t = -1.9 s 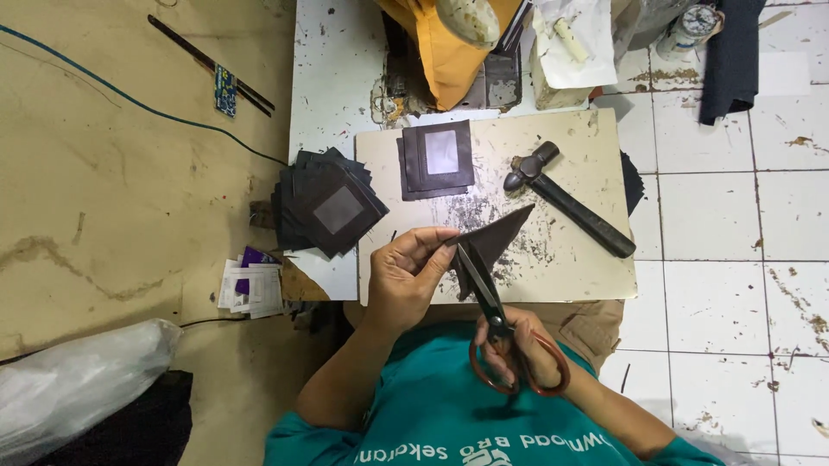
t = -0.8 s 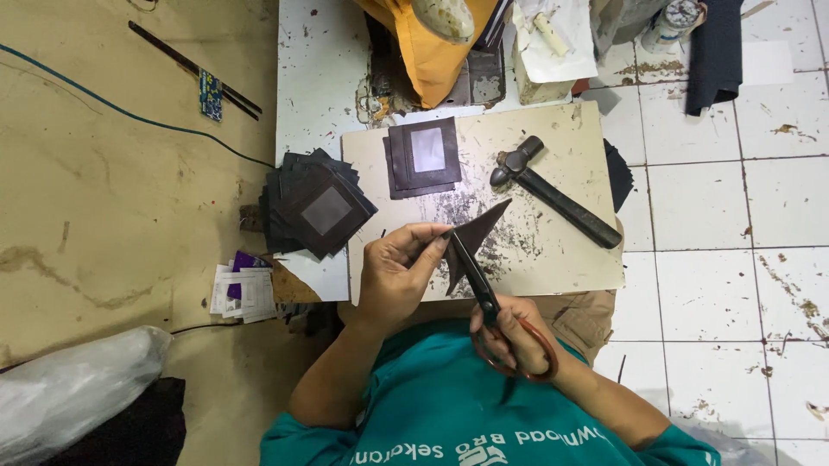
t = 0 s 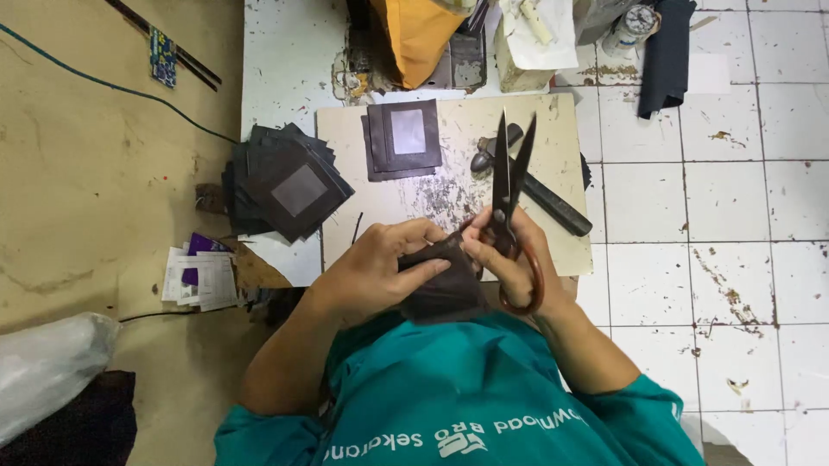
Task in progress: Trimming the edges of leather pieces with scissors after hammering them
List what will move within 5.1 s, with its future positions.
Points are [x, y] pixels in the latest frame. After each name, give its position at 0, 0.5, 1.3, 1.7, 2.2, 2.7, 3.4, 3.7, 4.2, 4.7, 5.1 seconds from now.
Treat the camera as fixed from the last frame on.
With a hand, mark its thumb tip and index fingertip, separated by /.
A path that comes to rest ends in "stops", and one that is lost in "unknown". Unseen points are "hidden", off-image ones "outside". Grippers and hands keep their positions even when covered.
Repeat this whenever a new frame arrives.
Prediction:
red-handled scissors: [504, 217] [497, 302] [510, 273] [537, 238] [540, 267] [539, 256] [543, 253] [539, 252] [541, 257] [508, 247] [508, 244]
brown leather piece with window: [443, 280] [443, 285] [444, 280] [474, 279] [475, 269] [480, 263] [484, 270] [486, 271] [477, 265] [475, 255] [455, 264]
left hand: [446, 265]/[451, 248] [441, 267]/[454, 245] [447, 261]/[457, 243] [451, 279]/[452, 233] [451, 243]/[453, 227] [454, 233]/[457, 237] [459, 240]/[463, 235] [459, 240]/[462, 234] [459, 240]/[462, 238] [463, 241]/[471, 238] [469, 253]/[472, 231]
right hand: [465, 243]/[475, 225] [480, 303]/[469, 295] [496, 281]/[483, 284] [498, 257]/[510, 236] [544, 279]/[541, 249] [558, 251]/[543, 240] [569, 239]/[552, 239] [567, 240]/[549, 236] [575, 243]/[558, 244] [482, 253]/[496, 226] [480, 230]/[487, 226]

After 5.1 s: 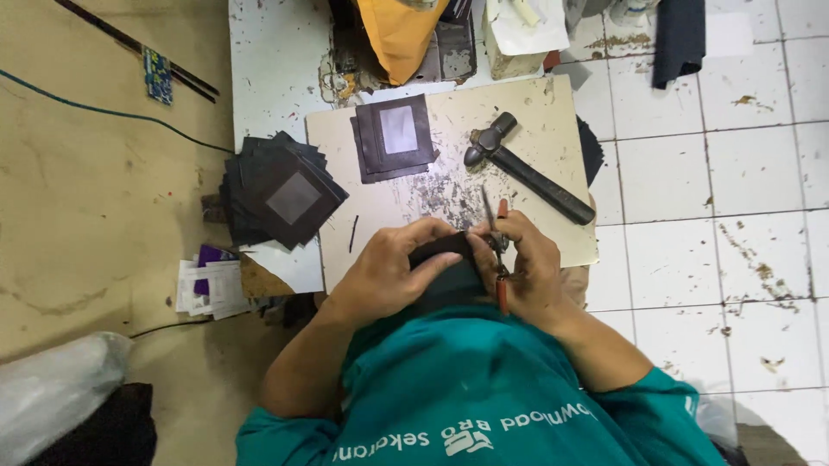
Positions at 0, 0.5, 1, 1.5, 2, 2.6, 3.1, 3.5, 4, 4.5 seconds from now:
red-handled scissors: [497, 246] [497, 308] [495, 308] [495, 308] [496, 304] [547, 186] [542, 181] [485, 302] [481, 298] [483, 293]
brown leather piece with window: [443, 269] [441, 289] [437, 291] [437, 291] [438, 287] [460, 192] [457, 173] [443, 164] [444, 166] [450, 170]
left hand: [456, 258]/[458, 235] [450, 266]/[465, 227] [448, 268]/[464, 236] [445, 267]/[460, 236] [445, 266]/[460, 236] [408, 235]/[375, 169] [434, 202]/[434, 204] [421, 196]/[422, 199] stops
right hand: [468, 233]/[474, 229] [477, 299]/[479, 307] [476, 303]/[470, 304] [474, 301]/[471, 305] [472, 298]/[467, 299] [499, 202]/[519, 186] [491, 195]/[512, 178] [518, 301]/[467, 319] [509, 291]/[463, 317] [496, 289]/[466, 309]

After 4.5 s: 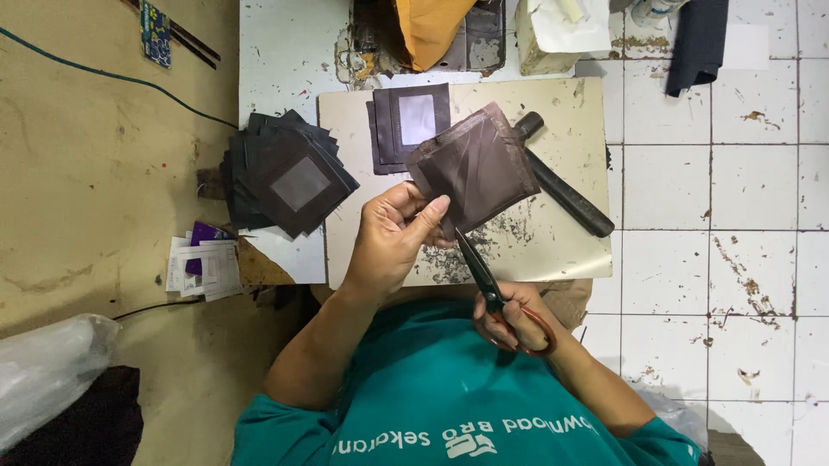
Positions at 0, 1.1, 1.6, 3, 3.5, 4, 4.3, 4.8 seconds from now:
red-handled scissors: [494, 299] [506, 256] [510, 231] [474, 300] [466, 299] [470, 289] [486, 267] [455, 258]
brown leather piece with window: [474, 170] [428, 128] stops
brown leather piece with window: [301, 184] [302, 179] [427, 295] [467, 226] [470, 229] [460, 226] [441, 243] [423, 291]
left hand: [446, 199]/[448, 198] [330, 191]/[293, 156] [435, 253]/[429, 230] [425, 219]/[428, 204] [427, 227]/[432, 216] [425, 213]/[429, 206] [412, 235]/[412, 205] [417, 283]/[413, 248]
right hand: [509, 297]/[474, 312] [529, 258]/[484, 269] [462, 267]/[479, 215] [499, 301]/[453, 316] [487, 304]/[444, 310] [476, 286]/[453, 311] [457, 276]/[462, 258] [423, 261]/[425, 248]

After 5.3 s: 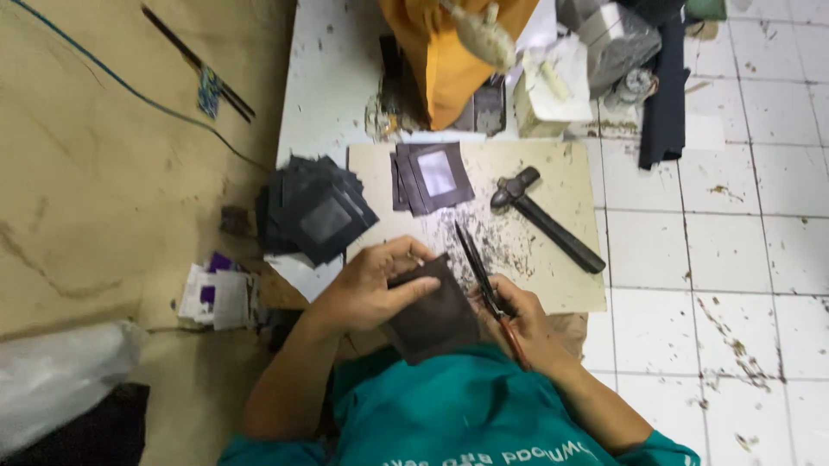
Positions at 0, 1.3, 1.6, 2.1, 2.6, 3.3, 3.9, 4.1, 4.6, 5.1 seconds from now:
red-handled scissors: [494, 302] [499, 319] [537, 285] [549, 285] [539, 295] [542, 297] [497, 274] [509, 273] [497, 336] [499, 335]
brown leather piece with window: [431, 311] [437, 317] [477, 294] [473, 303] [480, 302] [481, 287] [472, 279] [452, 299] [449, 311] [450, 311]
left hand: [435, 282]/[440, 260] [445, 287]/[453, 276] [468, 287]/[451, 257] [457, 270]/[459, 262] [463, 272]/[465, 267] [467, 272]/[467, 268] [477, 284]/[473, 248] [466, 282]/[468, 263] [461, 288]/[476, 249] [459, 290]/[476, 259]
right hand: [468, 305]/[468, 296] [477, 324]/[474, 333] [494, 295]/[507, 279] [522, 292]/[534, 265] [547, 303]/[546, 285] [553, 314]/[557, 299] [472, 272]/[481, 257] [479, 265]/[487, 260] [479, 330]/[480, 339] [480, 324]/[476, 331]

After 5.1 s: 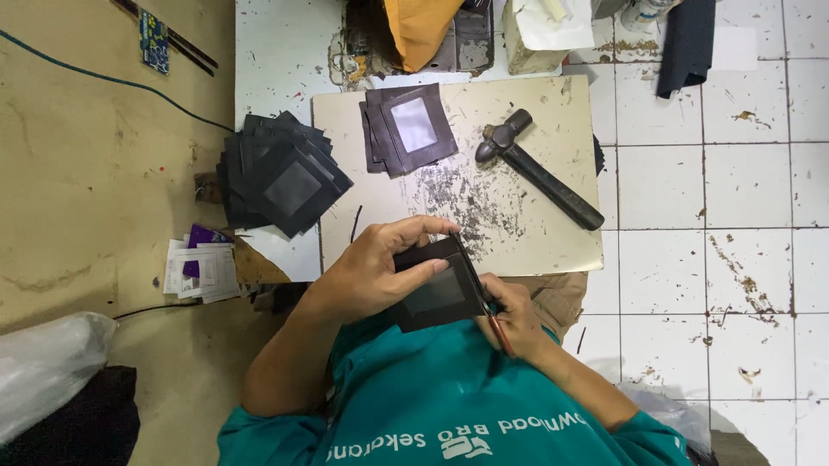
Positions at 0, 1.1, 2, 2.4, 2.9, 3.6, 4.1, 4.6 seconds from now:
red-handled scissors: [488, 306] [560, 251] [511, 251] [519, 224] [523, 218] [473, 296] [466, 302] [467, 303]
brown leather piece with window: [434, 285] [411, 137] stops
black leather piece with window: [294, 189] [294, 189] [273, 173] [466, 268] [477, 265] [464, 236] [477, 240] [480, 239]
left hand: [439, 266]/[457, 229] [497, 294]/[505, 258] [318, 199]/[310, 187] [421, 250]/[422, 219] [435, 241]/[438, 225] [420, 223]/[424, 211] [425, 232]/[430, 221] [428, 235]/[432, 224]
right hand: [468, 295]/[464, 302] [531, 252]/[527, 256] [487, 253]/[485, 258] [479, 242]/[493, 219] [482, 242]/[495, 219] [499, 294]/[451, 311] [485, 297]/[443, 313] [489, 300]/[446, 315]

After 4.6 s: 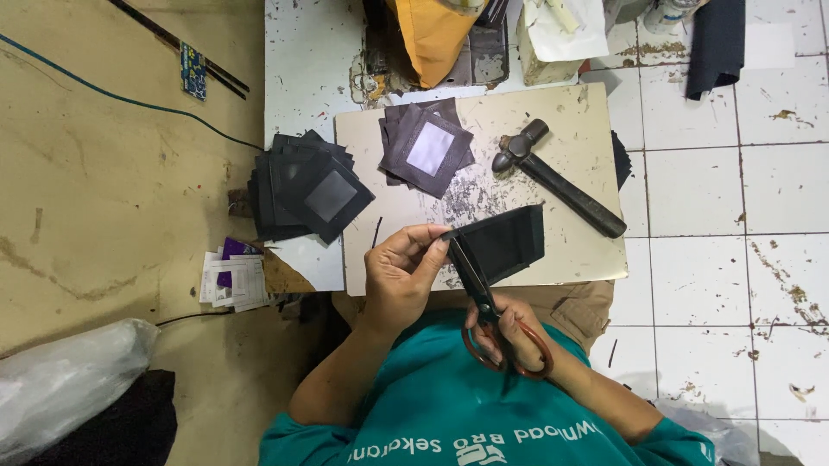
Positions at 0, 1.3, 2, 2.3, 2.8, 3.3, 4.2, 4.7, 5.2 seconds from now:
red-handled scissors: [487, 309] [509, 245] [518, 325] [515, 324] [526, 308] [534, 258] [562, 274] [581, 271] [509, 253]
black leather piece with window: [497, 245] [469, 294] [462, 306] [462, 305] [464, 306] [482, 289] [503, 278] [500, 273] [481, 252]
left hand: [446, 242]/[451, 231] [460, 273]/[462, 231] [461, 284]/[478, 266] [459, 283]/[477, 266] [463, 278]/[477, 266] [469, 255]/[475, 242] [478, 261]/[481, 254] [473, 251]/[473, 254] [479, 262]/[472, 220]
right hand: [509, 306]/[467, 321] [473, 255]/[476, 234] [503, 322]/[493, 306] [499, 315]/[490, 318] [517, 308]/[507, 316] [502, 281]/[508, 259] [583, 270]/[574, 260] [599, 288]/[584, 259] [477, 254]/[484, 244]

